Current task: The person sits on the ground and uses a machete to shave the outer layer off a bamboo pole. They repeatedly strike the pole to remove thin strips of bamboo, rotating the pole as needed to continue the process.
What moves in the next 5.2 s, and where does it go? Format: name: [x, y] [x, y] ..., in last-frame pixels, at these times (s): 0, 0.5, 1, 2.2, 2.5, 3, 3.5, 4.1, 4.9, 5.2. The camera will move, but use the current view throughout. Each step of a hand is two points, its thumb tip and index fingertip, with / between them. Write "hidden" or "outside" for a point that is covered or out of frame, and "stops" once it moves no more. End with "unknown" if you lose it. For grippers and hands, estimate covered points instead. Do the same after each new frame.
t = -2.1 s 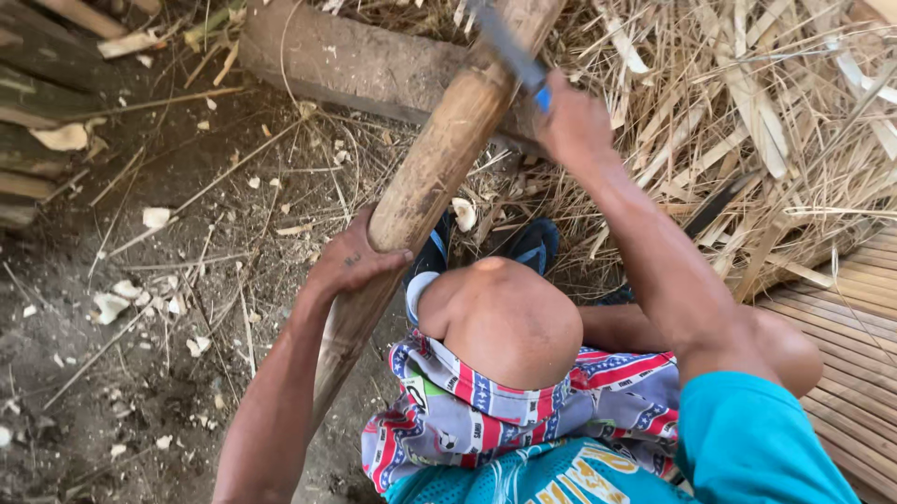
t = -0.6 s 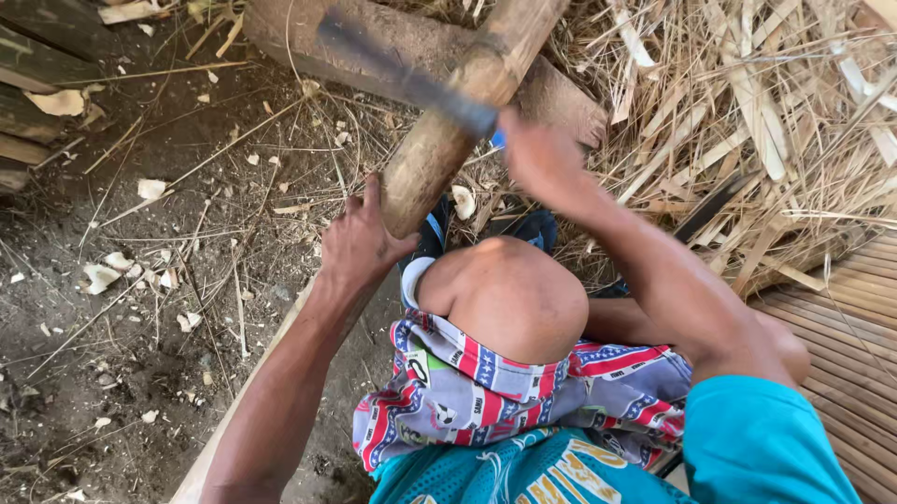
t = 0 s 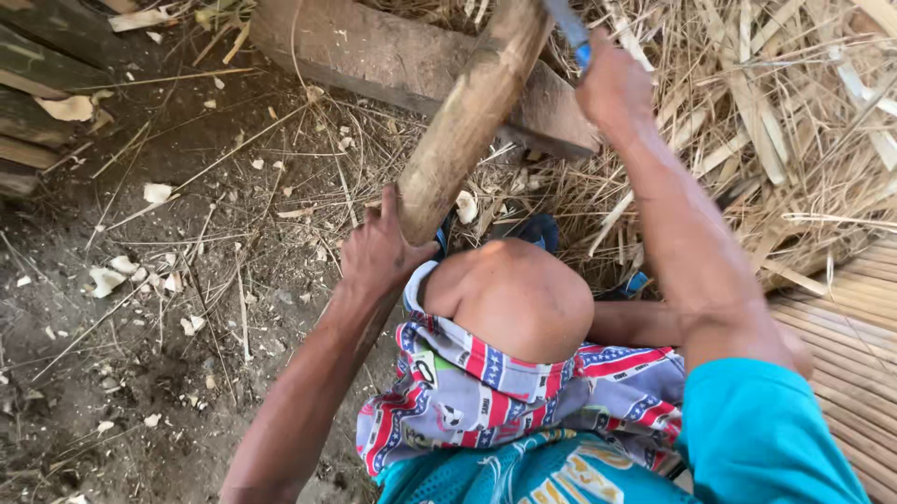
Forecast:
long bamboo pole: [423, 203] [416, 208] [392, 202] [389, 205] [393, 202] [388, 200] [393, 202] [399, 188] stops
machete with blue handle: [563, 17] [534, 48] [420, 106] [531, 28] [469, 53] [502, 18] [505, 12] [447, 43] [524, 0] [449, 76]
left hand: [434, 241]/[383, 177] [411, 232]/[391, 191] [402, 247]/[357, 173] [399, 250]/[358, 177] [401, 252]/[360, 175] [395, 245]/[357, 174] [400, 251]/[361, 182] [405, 247]/[366, 176] [408, 241]/[371, 175] [404, 239]/[366, 177]
right hand: [598, 72]/[595, 62] [579, 112]/[580, 79] [505, 159]/[508, 137] [575, 82]/[575, 65] [522, 127]/[522, 118] [556, 81]/[561, 73] [560, 81]/[564, 63] [527, 115]/[530, 101] [575, 69]/[575, 60] [538, 97]/[546, 120]

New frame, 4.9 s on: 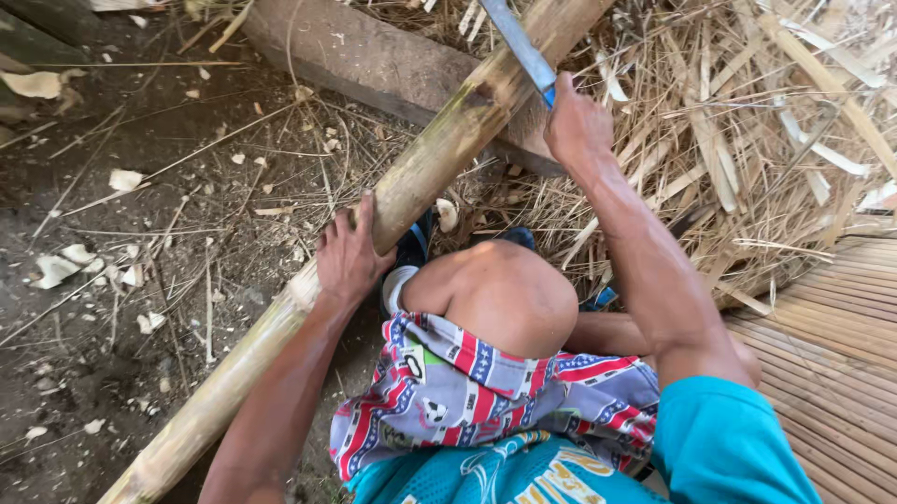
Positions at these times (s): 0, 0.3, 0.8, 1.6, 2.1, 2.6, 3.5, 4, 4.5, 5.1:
long bamboo pole: [397, 202] [391, 198] [345, 181] [396, 189] [400, 194] [396, 206] [399, 204] [393, 194] [392, 188] [400, 193]
machete with blue handle: [517, 41] [445, 100] [540, 30] [507, 74] [450, 89] [406, 176] [412, 159] [483, 77] [487, 54] [490, 70]
left hand: [395, 253]/[364, 187] [391, 251]/[359, 188] [460, 129]/[439, 46] [400, 237]/[367, 147] [410, 235]/[367, 181] [405, 238]/[363, 185] [405, 244]/[362, 185] [402, 233]/[359, 173] [401, 227]/[357, 167] [406, 230]/[382, 188]
right hand: [559, 104]/[559, 96] [526, 126]/[531, 147] [578, 114]/[584, 104] [555, 142]/[564, 132] [493, 165]/[510, 150] [500, 171]/[498, 164] [510, 174]/[510, 171] [533, 138]/[533, 132] [535, 112]/[538, 102] [536, 145]/[544, 128]

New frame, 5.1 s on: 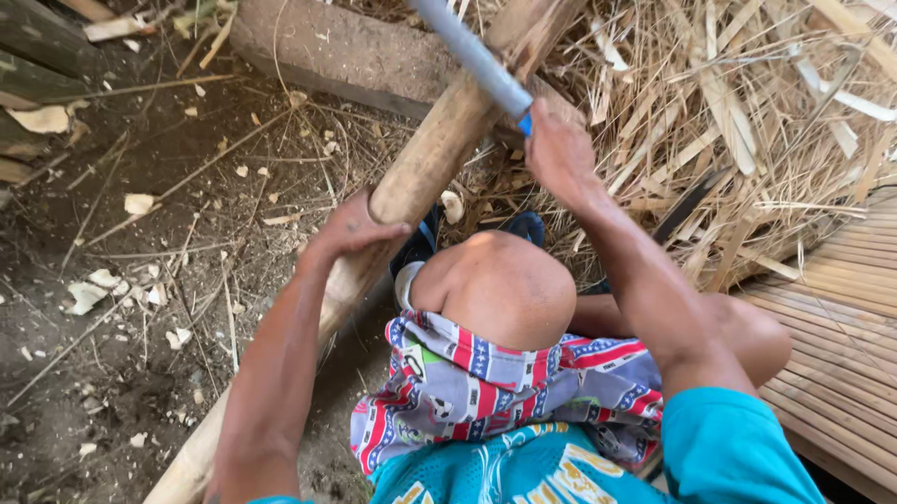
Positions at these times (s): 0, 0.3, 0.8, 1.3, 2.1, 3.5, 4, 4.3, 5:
long bamboo pole: [399, 196] [403, 208] [396, 208] [394, 207] [383, 205] [394, 218] [387, 216] stops
machete with blue handle: [481, 63] [427, 95] [406, 126] [410, 155] [401, 131] [514, 73] [389, 175] [389, 155] [469, 73]
left hand: [406, 233]/[382, 191] [413, 247]/[366, 190] [407, 245]/[361, 192] [404, 243]/[361, 193] [389, 243]/[352, 197] [404, 258]/[367, 200] [399, 251]/[348, 196] stops
right hand: [534, 137]/[542, 119] [498, 167]/[498, 151] [494, 162]/[493, 162] [502, 160]/[503, 157] [491, 166]/[482, 157] [552, 138]/[569, 119] [477, 177]/[476, 170] [481, 181]/[480, 169] [519, 139]/[521, 129]

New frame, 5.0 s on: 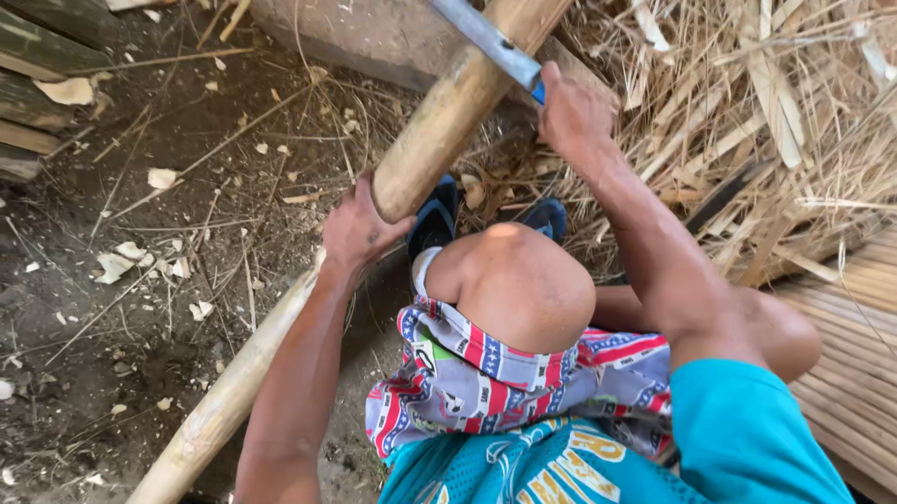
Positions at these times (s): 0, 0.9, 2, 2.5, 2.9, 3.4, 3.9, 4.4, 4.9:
long bamboo pole: [399, 190] [391, 188] [410, 192] [415, 192] [391, 183] [383, 182] [379, 180] [373, 180] [371, 180]
machete with blue handle: [491, 41] [483, 40] [575, 2] [534, 14] [483, 43] [412, 77] [404, 82] [413, 71] [385, 98]
left hand: [413, 223]/[367, 167] [403, 221]/[357, 170] [420, 232]/[372, 178] [426, 236]/[378, 178] [400, 226]/[361, 171] [396, 217]/[346, 171] [391, 215]/[346, 173] [386, 214]/[347, 186] [387, 213]/[352, 177]
right hand: [542, 113]/[544, 102] [546, 96]/[546, 89] [589, 65]/[596, 48] [587, 77]/[590, 53] [545, 111]/[552, 96] [490, 148]/[490, 129] [492, 141]/[492, 121] [506, 132]/[501, 115] [481, 145]/[478, 130]

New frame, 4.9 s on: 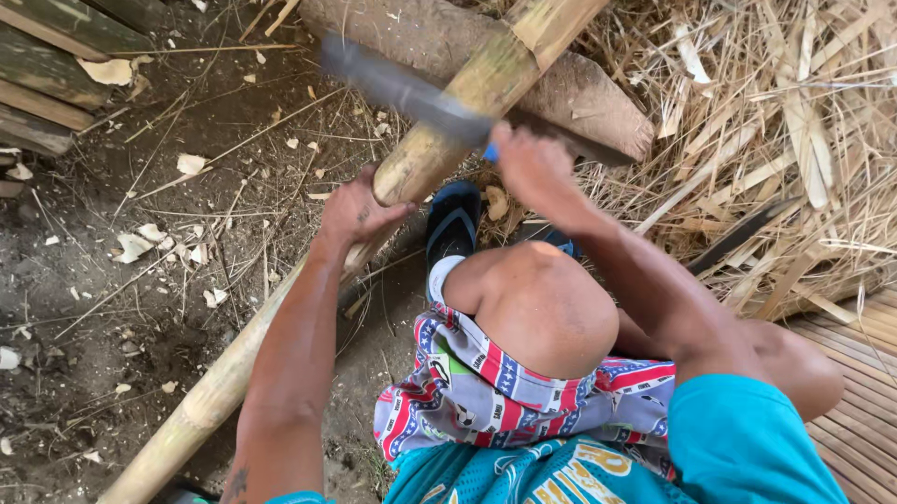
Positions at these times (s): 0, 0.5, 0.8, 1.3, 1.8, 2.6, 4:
long bamboo pole: [399, 179] [398, 173] [398, 174] [420, 182] [418, 181] [429, 188] [435, 193]
machete with blue handle: [423, 101] [439, 75] [568, 13] [486, 61] [442, 121] [633, 19] [622, 40]
left hand: [412, 213]/[380, 175] [410, 207]/[379, 178] [411, 207]/[380, 174] [424, 224]/[390, 167] [421, 224]/[389, 164] [435, 227]/[396, 168] [438, 235]/[416, 172]
right hand: [512, 155]/[511, 141] [534, 132]/[528, 125] [583, 81]/[597, 61] [547, 151]/[552, 132] [529, 169]/[526, 155] [625, 90]/[638, 71] [644, 117]/[653, 97]

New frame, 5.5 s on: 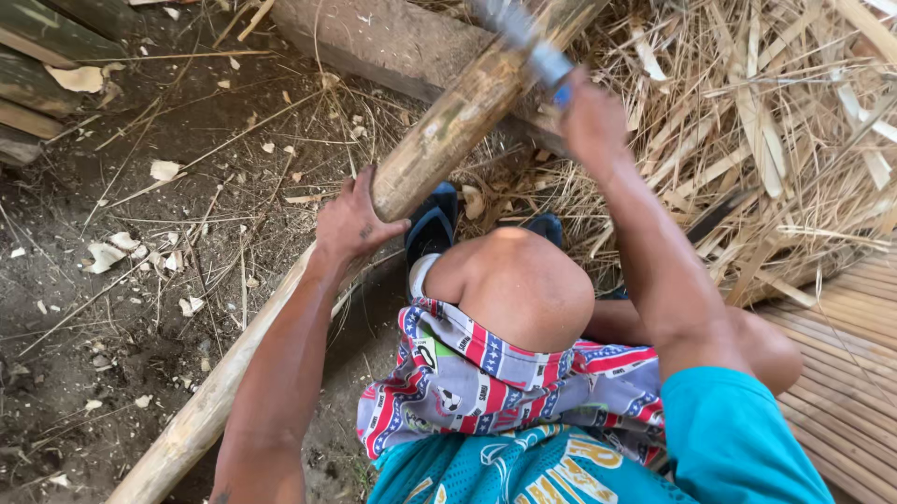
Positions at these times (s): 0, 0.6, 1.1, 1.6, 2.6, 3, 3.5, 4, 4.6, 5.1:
long bamboo pole: [398, 189] [402, 189] [411, 196] [410, 189] [406, 168] [381, 207] [408, 217] [396, 192] stops
machete with blue handle: [528, 42] [583, 27] [536, 54] [578, 37] [626, 40] [568, 55] [586, 37] [459, 76] [505, 49] [487, 56]
left hand: [410, 230]/[366, 165] [411, 229]/[371, 164] [418, 240]/[378, 178] [419, 231]/[376, 171] [408, 213]/[382, 136] [472, 185]/[431, 95] [429, 213]/[417, 166] [403, 230]/[363, 171] stops
right hand: [556, 104]/[579, 91] [600, 82]/[607, 67] [565, 110]/[578, 94] [610, 109]/[616, 97] [622, 107]/[648, 91] [573, 135]/[599, 112] [597, 116]/[618, 92] [506, 157]/[517, 140] [559, 102]/[565, 97] [537, 118]/[531, 128]

